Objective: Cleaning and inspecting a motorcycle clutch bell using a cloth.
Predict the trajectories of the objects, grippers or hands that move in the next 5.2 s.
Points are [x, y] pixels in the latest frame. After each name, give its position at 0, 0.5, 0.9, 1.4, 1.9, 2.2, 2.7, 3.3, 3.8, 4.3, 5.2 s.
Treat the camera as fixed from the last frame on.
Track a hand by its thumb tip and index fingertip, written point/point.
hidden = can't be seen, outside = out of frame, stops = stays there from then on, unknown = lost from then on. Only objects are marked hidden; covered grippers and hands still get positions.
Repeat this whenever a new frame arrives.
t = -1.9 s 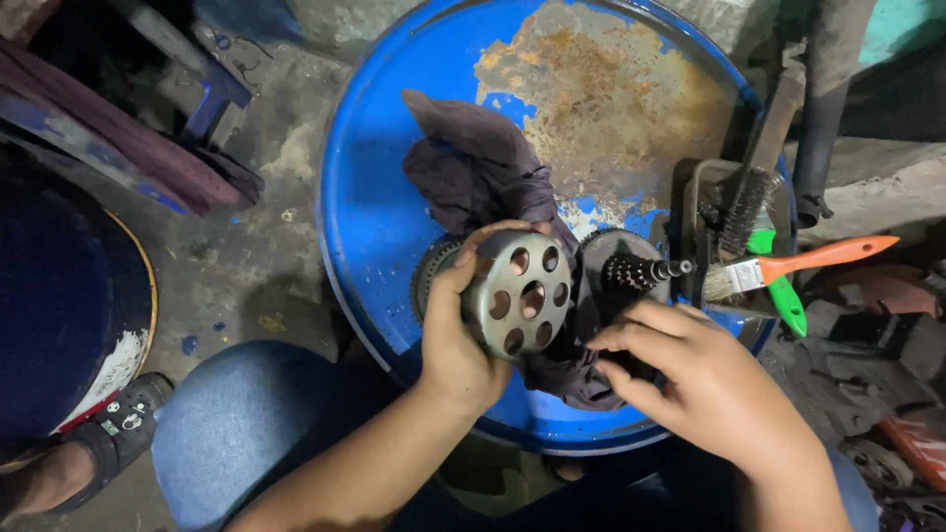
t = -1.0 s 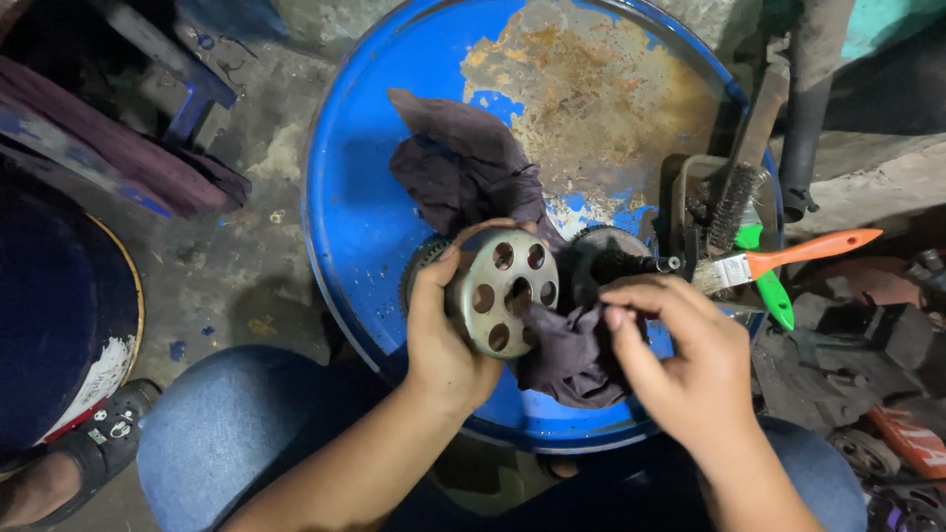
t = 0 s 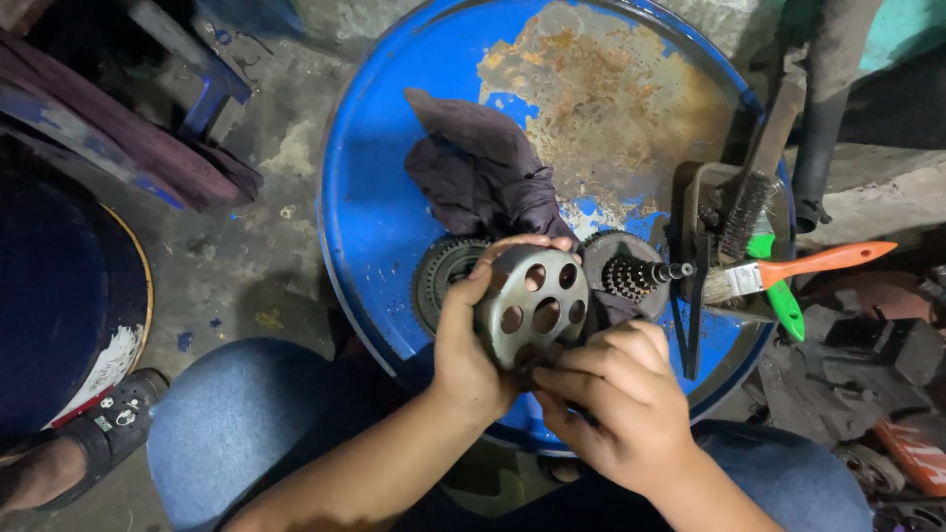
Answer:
metal clutch bell with round holes: [535, 307] [541, 315] [545, 318] [535, 310] [530, 307] [529, 306] [554, 329] [560, 331] [556, 329] [547, 321] [547, 323]
left hand: [488, 268]/[538, 247] [491, 277]/[550, 254] [496, 280]/[556, 257] [478, 269]/[544, 250] [471, 261]/[534, 244] [470, 255]/[537, 244] [507, 274]/[579, 270] [529, 289]/[588, 275] [521, 284]/[581, 274] [505, 277]/[569, 262] [505, 283]/[565, 266]
right hand: [537, 392]/[538, 375] [569, 352]/[572, 347] [587, 335]/[591, 331] [559, 371]/[567, 365] [554, 379]/[562, 368] [556, 377]/[562, 368] [642, 316]/[642, 315] [615, 330]/[619, 325] [594, 336]/[606, 330] [566, 371]/[573, 343] [576, 357]/[585, 343]

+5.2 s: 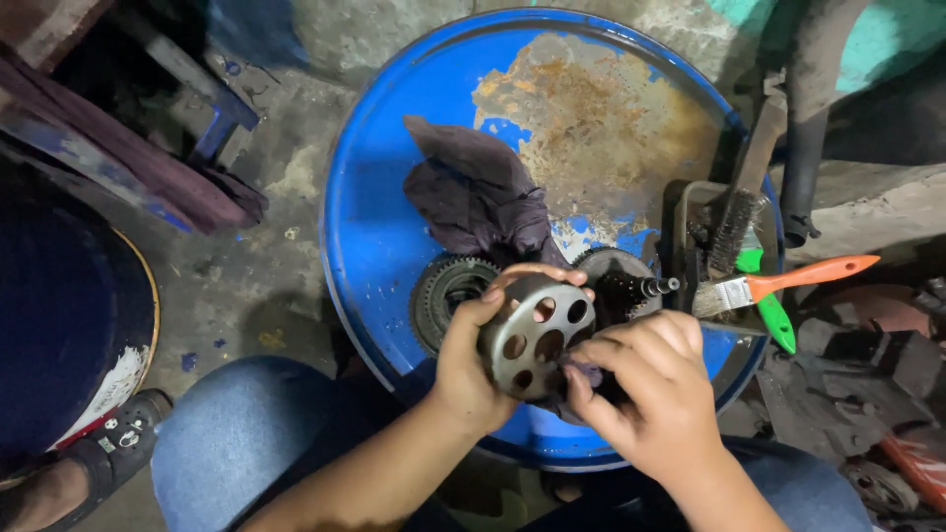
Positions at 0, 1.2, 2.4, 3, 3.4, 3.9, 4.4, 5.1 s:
metal clutch bell with round holes: [540, 335] [562, 363] [564, 364] [567, 362] [574, 358] [577, 356] [584, 365] [578, 356]
left hand: [498, 298]/[557, 281] [536, 332]/[598, 305] [545, 338]/[597, 318] [547, 346]/[598, 321] [562, 360]/[600, 317] [571, 371]/[607, 320] [584, 380]/[611, 327] [574, 371]/[608, 323]
right hand: [569, 369]/[577, 355] [604, 352]/[611, 353] [626, 337]/[631, 343] [625, 337]/[625, 342] [612, 359]/[614, 356] [625, 349]/[624, 353] [628, 348]/[626, 352] [609, 380]/[611, 369]

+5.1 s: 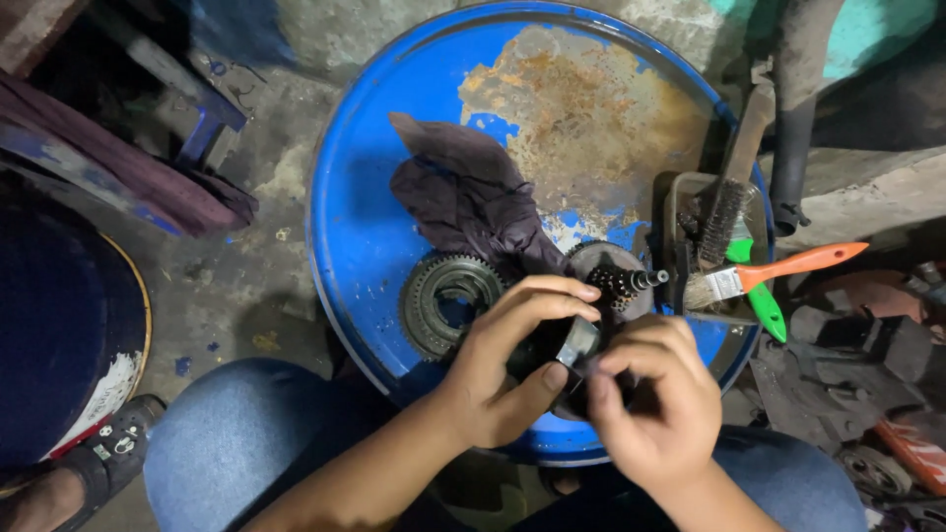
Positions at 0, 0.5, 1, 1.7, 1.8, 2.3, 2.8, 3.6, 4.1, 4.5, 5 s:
metal clutch bell with round holes: [565, 352] [563, 355] [563, 347] [570, 361] [564, 351] [565, 359] [567, 370] [568, 371] [571, 373] [572, 376] [565, 364]
left hand: [559, 368]/[595, 318] [561, 371]/[593, 321] [559, 357]/[589, 313] [570, 373]/[598, 324] [560, 366]/[594, 319] [562, 373]/[597, 324] [569, 384]/[602, 333] [568, 384]/[601, 330] [575, 385]/[604, 334] [574, 394]/[608, 339] [569, 379]/[598, 328]
right hand: [598, 375]/[601, 364] [607, 359]/[609, 353] [590, 377]/[594, 363] [620, 338]/[618, 341] [603, 363]/[602, 365] [615, 351]/[615, 351] [622, 353]/[622, 353] [623, 351]/[624, 351] [624, 348]/[624, 348] [626, 357]/[626, 354] [612, 371]/[611, 364]

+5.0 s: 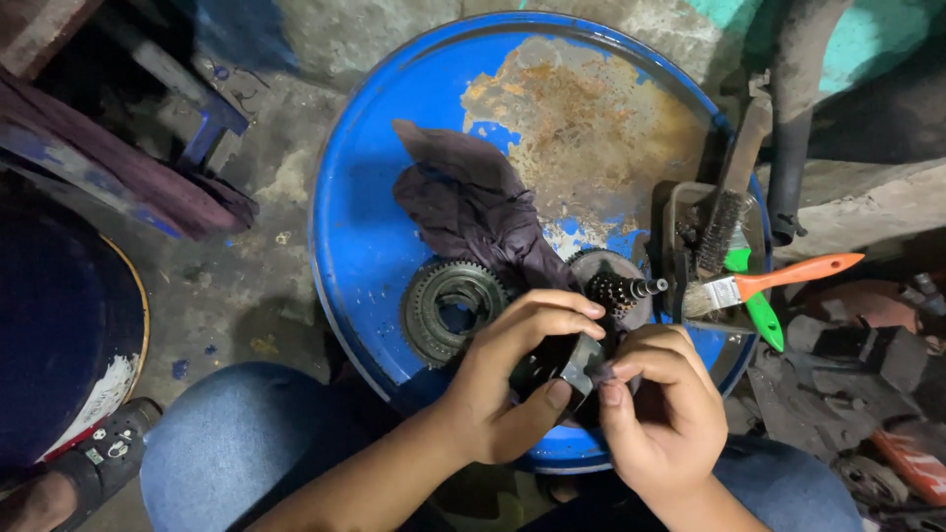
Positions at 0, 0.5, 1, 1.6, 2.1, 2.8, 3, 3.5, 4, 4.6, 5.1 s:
right hand: [612, 377]/[610, 371] [613, 377]/[615, 371] [617, 366]/[619, 363] [620, 368]/[619, 365] [624, 361]/[620, 363] [600, 387]/[600, 377] [615, 353]/[614, 360] [597, 384]/[597, 370] [600, 380]/[599, 373] [614, 358]/[613, 360] [606, 364]/[607, 359]

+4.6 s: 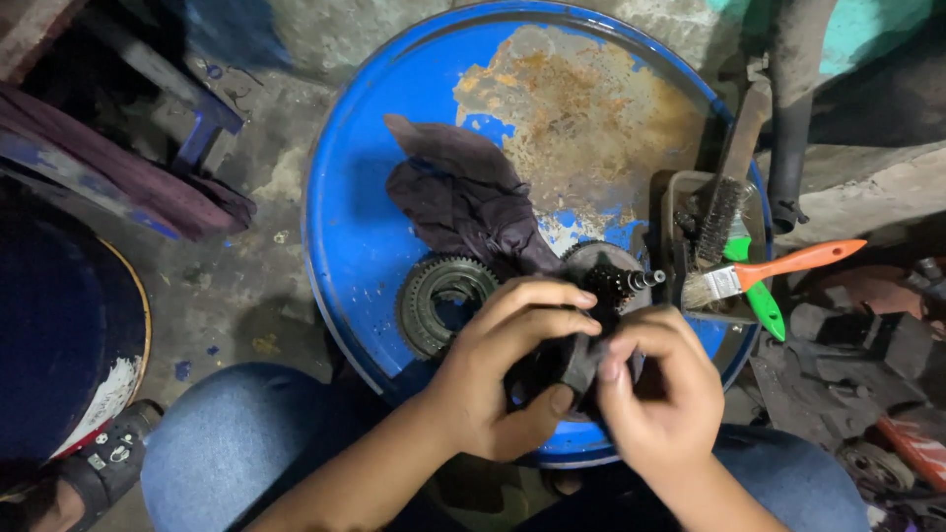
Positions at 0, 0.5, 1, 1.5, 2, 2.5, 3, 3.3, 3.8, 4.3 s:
metal clutch bell with round holes: [562, 366] [554, 366] [554, 370] [556, 370] [554, 370] [551, 363] [551, 363] [547, 361] [518, 338] [500, 333]
left hand: [570, 392]/[594, 328] [568, 391]/[591, 334] [566, 387]/[593, 334] [571, 389]/[594, 336] [569, 395]/[595, 340] [569, 392]/[590, 332] [561, 387]/[588, 333] [561, 386]/[582, 327] [473, 310]/[539, 286] [445, 280]/[513, 270]
right hand: [611, 352]/[610, 354] [602, 358]/[604, 353] [605, 347]/[610, 350] [606, 348]/[609, 353] [600, 364]/[603, 360] [586, 390]/[590, 384] [583, 390]/[590, 376] [595, 373]/[597, 364] [620, 328]/[621, 328] [608, 328]/[607, 326]

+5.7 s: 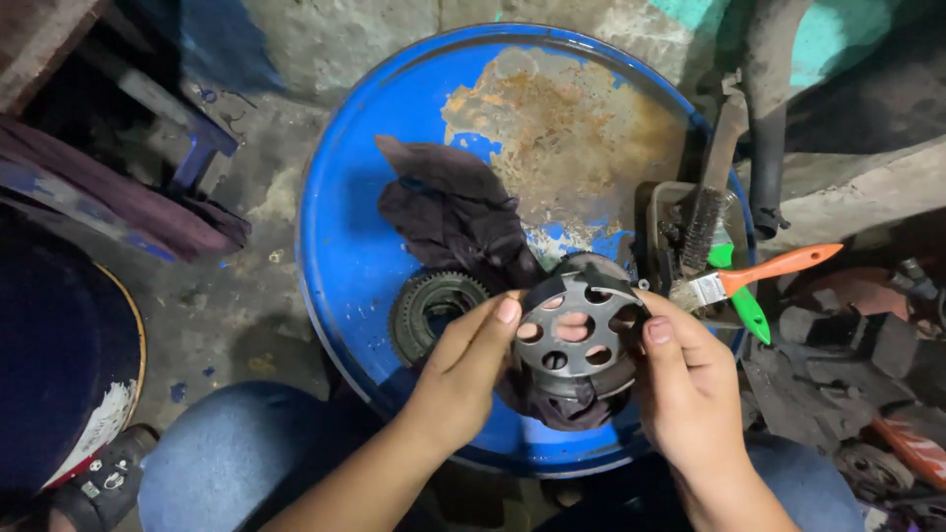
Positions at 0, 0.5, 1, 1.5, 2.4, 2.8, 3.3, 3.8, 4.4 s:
metal clutch bell with round holes: [578, 328] [582, 338] [531, 327] [576, 302] [575, 330] [573, 328] [576, 333] [571, 340] [568, 337]
left hand: [516, 302]/[557, 298] [524, 312]/[536, 345] [490, 295]/[500, 247] [540, 331]/[535, 251] [533, 324]/[546, 281] [523, 320]/[541, 290] [521, 323]/[485, 353] [521, 331]/[485, 357] [521, 331]/[485, 359]
right hand: [654, 324]/[619, 298] [664, 319]/[620, 296] [575, 364]/[560, 308] [623, 328]/[614, 295] [625, 336]/[625, 318] [608, 344]/[656, 379] [629, 335]/[663, 384] [620, 349]/[653, 385] [616, 343]/[650, 379]

